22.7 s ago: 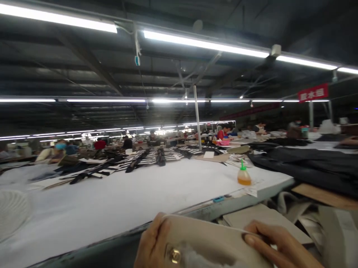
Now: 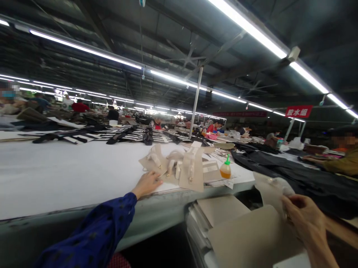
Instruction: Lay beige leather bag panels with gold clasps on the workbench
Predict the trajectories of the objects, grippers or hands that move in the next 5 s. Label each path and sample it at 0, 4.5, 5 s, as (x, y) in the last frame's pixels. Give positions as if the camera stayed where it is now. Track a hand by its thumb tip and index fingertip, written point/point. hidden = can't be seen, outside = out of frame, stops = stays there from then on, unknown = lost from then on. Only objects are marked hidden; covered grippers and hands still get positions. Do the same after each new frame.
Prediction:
beige leather panel with gold clasp: (275, 195) (214, 171) (214, 171)
plain beige leather panel: (251, 238) (272, 265) (252, 266)
left hand: (161, 181)/(160, 175) outside unknown
right hand: (281, 193)/(286, 197) (294, 233)/(291, 239) (265, 233)/(267, 241)

